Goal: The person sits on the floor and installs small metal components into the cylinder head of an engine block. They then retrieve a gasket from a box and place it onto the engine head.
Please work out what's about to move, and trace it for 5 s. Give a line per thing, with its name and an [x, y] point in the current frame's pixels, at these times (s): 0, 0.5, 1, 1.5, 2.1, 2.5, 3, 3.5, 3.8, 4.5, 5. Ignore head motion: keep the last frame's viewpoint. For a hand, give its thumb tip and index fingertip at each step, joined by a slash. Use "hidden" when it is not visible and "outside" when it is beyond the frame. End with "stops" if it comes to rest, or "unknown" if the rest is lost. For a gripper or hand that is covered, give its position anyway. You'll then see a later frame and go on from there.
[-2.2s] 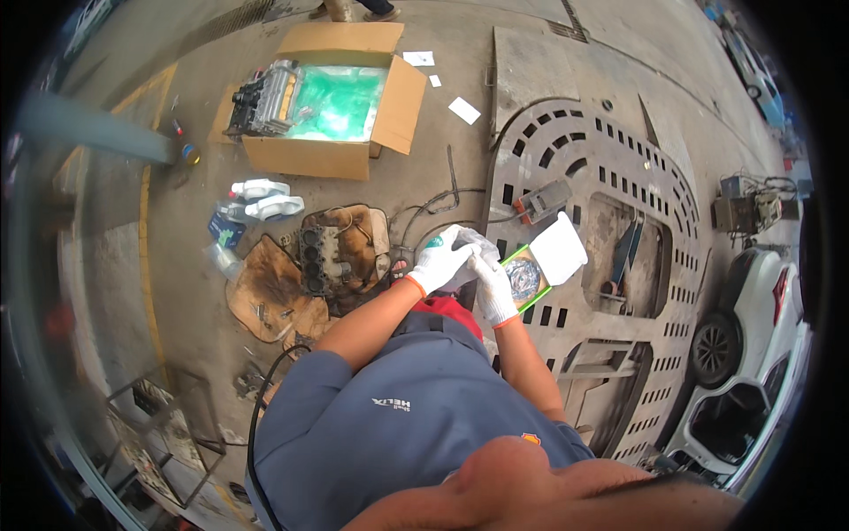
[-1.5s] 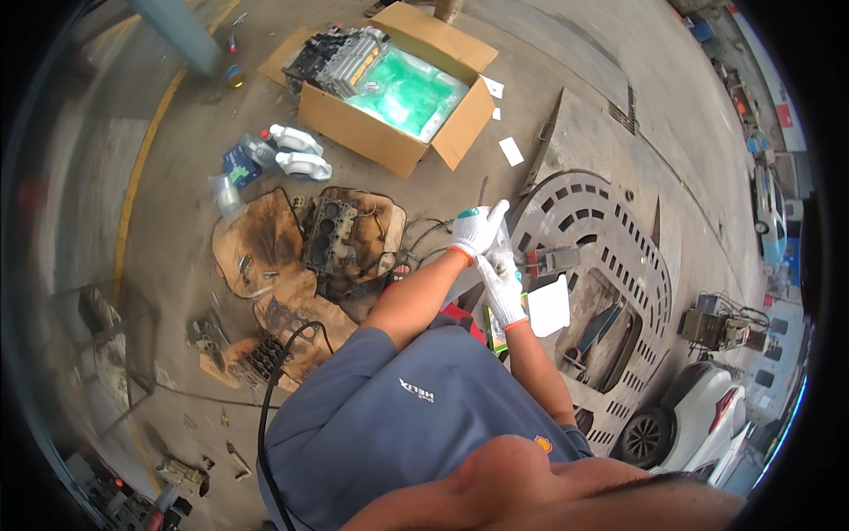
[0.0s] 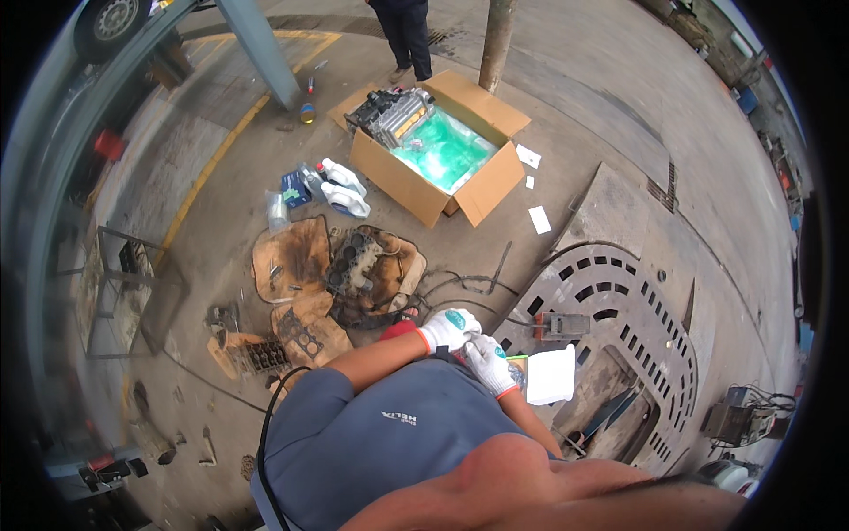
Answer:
clear plastic gasket bag: [466, 350] [472, 358] [478, 353] [475, 356] [477, 356] [470, 353] [466, 352] [465, 342] [464, 339] [471, 350] [456, 322]
left hand: [471, 338]/[474, 335] [472, 356]/[476, 351] [472, 358]/[481, 344] [461, 360]/[474, 356] [466, 357]/[475, 355] [456, 350]/[470, 346] [470, 335]/[472, 334] [472, 327]/[473, 325] [473, 324]/[478, 319] [478, 334]/[481, 331] [458, 283]/[457, 282]
right hand: [469, 345]/[469, 339] [471, 363]/[477, 360] [476, 352]/[482, 355] [466, 365]/[465, 361] [465, 362]/[471, 360] [464, 351]/[472, 357] [465, 348]/[468, 351] [465, 337]/[466, 328] [460, 335]/[462, 327] [474, 338]/[475, 345] [468, 349]/[469, 345]

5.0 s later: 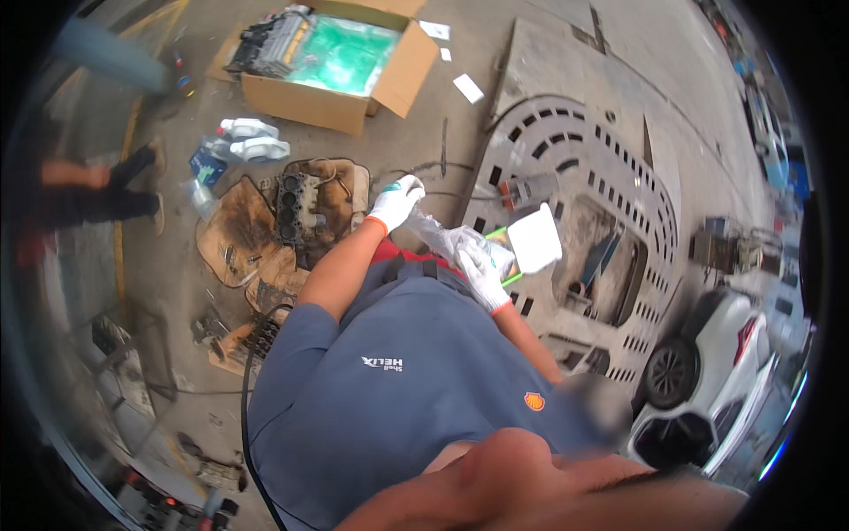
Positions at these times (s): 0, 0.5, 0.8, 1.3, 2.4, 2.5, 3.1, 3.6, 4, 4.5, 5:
clear plastic gasket bag: [435, 234] [448, 245] [468, 206] [451, 188] [546, 279] [547, 283] [552, 305] [554, 303] [553, 317] [535, 311] [522, 275]
four-port metal manifold gasket: hidden hidden hidden [450, 195] [553, 280] [553, 285] [557, 308] [559, 306] [557, 325] [560, 332] [604, 335]
left hand: [421, 192]/[419, 190] [417, 235]/[438, 215] [451, 236]/[455, 208] [441, 160]/[446, 166] [511, 288]/[516, 271] [512, 299]/[521, 279] [528, 295]/[526, 297] [521, 286]/[517, 284] [526, 294]/[519, 294] [517, 291]/[508, 291] [510, 271]/[507, 252]
right hand: [459, 259]/[457, 253] [500, 227]/[485, 236] [513, 209]/[496, 212] [510, 195]/[514, 178] [611, 279]/[605, 273] [612, 286]/[605, 280] [615, 314]/[609, 306] [602, 328]/[600, 320] [602, 349]/[602, 341] [603, 361]/[601, 354] [628, 367]/[628, 356]

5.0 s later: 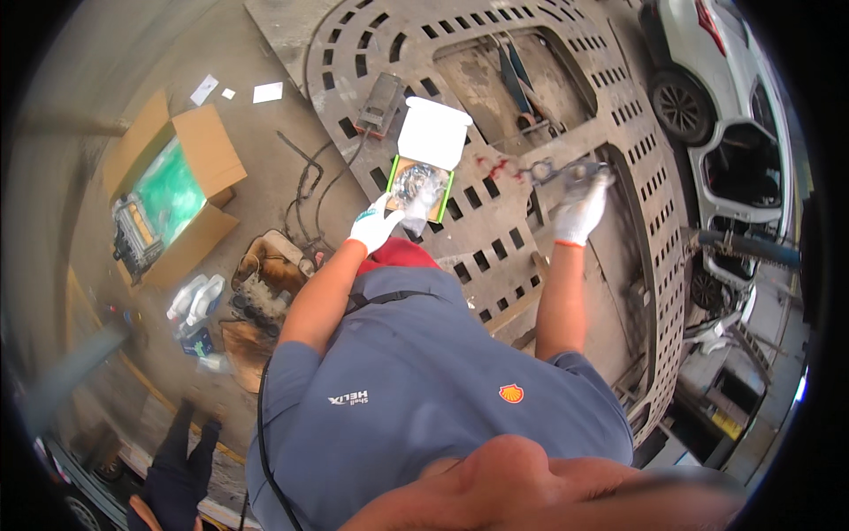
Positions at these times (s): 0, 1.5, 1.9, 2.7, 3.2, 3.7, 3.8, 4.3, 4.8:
four-port metal manifold gasket: [544, 171] [164, 240] [107, 214] [100, 248] [130, 241] [136, 241] stops
left hand: [400, 211]/[387, 194] [174, 285]/[172, 276] [123, 266]/[119, 262] [143, 258]/[146, 253] [172, 268]/[174, 261] stops
right hand: [603, 177]/[593, 165] [151, 194]/[153, 197] [98, 176]/[97, 179] [104, 250]/[103, 253] [133, 240]/[136, 244] [143, 245]/[145, 246] [142, 245]/[144, 246] [145, 247]/[146, 249] [125, 229]/[124, 223]

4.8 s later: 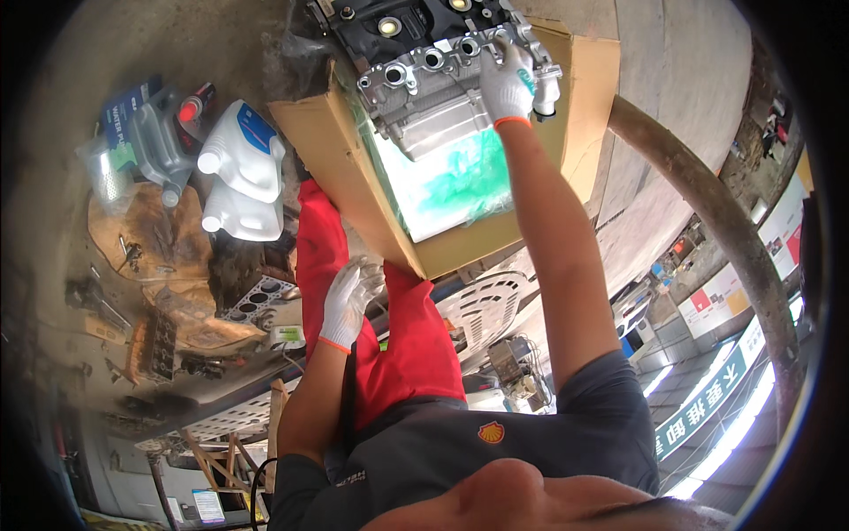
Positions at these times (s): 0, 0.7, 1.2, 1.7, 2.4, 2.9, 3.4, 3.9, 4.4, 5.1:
left hand: [353, 271]/[361, 260] [398, 105]/[402, 72] [387, 114]/[396, 83] [397, 105]/[405, 78] [367, 80]/[358, 77] [359, 83]/[358, 89] [363, 89]/[356, 87] [362, 92]/[353, 87] [364, 90]/[356, 80] [377, 82]/[368, 70]
right hand: [486, 52]/[497, 41] [460, 72]/[463, 49] [442, 63]/[461, 40] [471, 49]/[474, 34] [481, 29]/[486, 30] [486, 38]/[496, 32] [465, 57]/[467, 66] [449, 69]/[459, 70] [412, 94]/[413, 82] [394, 83]/[389, 67]

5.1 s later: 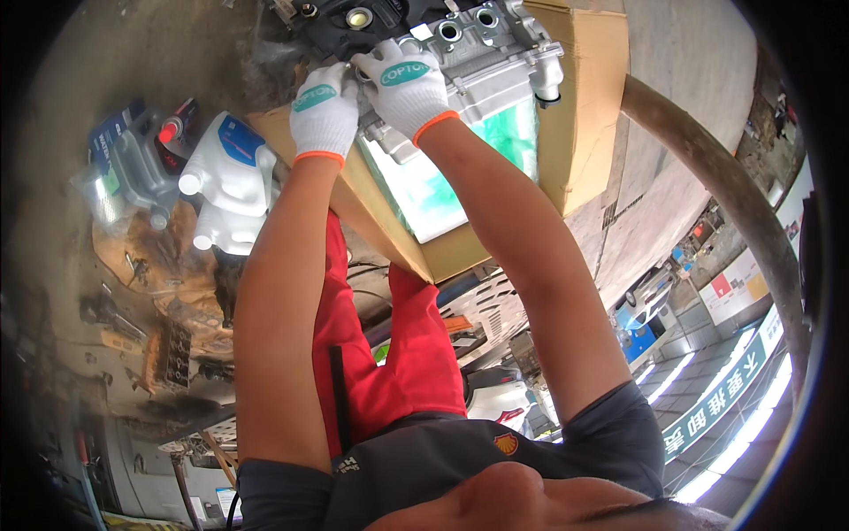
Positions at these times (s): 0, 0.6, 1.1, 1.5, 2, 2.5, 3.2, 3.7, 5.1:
left hand: [351, 79]/[342, 67] [364, 103]/[360, 79] [372, 102]/[370, 77] [330, 245]/[323, 225] [332, 344]/[327, 342] [371, 374]/[349, 366] [380, 375]/[376, 371] [300, 403]/[297, 397] [158, 374]/[160, 362]
right hand: [372, 78]/[365, 61] [393, 88]/[392, 60] [406, 64]/[414, 35] [453, 75]/[473, 54] [528, 297]/[530, 283] [547, 249]/[546, 245] [382, 372]/[384, 353] [301, 413]/[303, 396] [153, 368]/[153, 350]

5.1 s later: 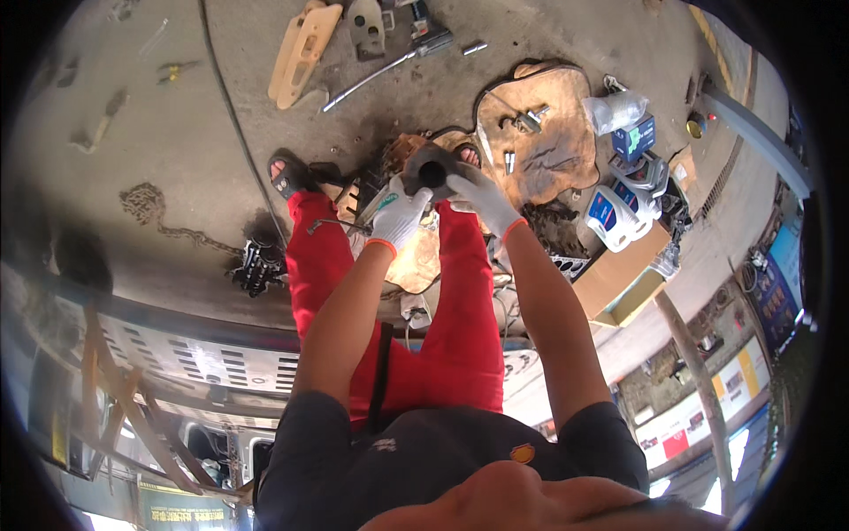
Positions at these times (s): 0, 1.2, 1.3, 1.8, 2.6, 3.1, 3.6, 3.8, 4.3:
rusty exhaust manifold: [422, 165] [448, 168] [432, 176] [304, 156] [308, 172] [295, 165] stops
left hand: [426, 191]/[404, 177] [439, 215]/[442, 196] [413, 241]/[414, 215] [265, 216]/[280, 194] [276, 221]/[278, 205] [260, 210]/[271, 194] stops
right hand: [451, 179]/[453, 164] [469, 195]/[476, 190] [446, 225]/[456, 209] [305, 200]/[325, 190] [363, 153]/[366, 146] [421, 139]/[431, 135] [441, 145]/[441, 149] [443, 139]/[437, 146] [411, 143]/[426, 149]

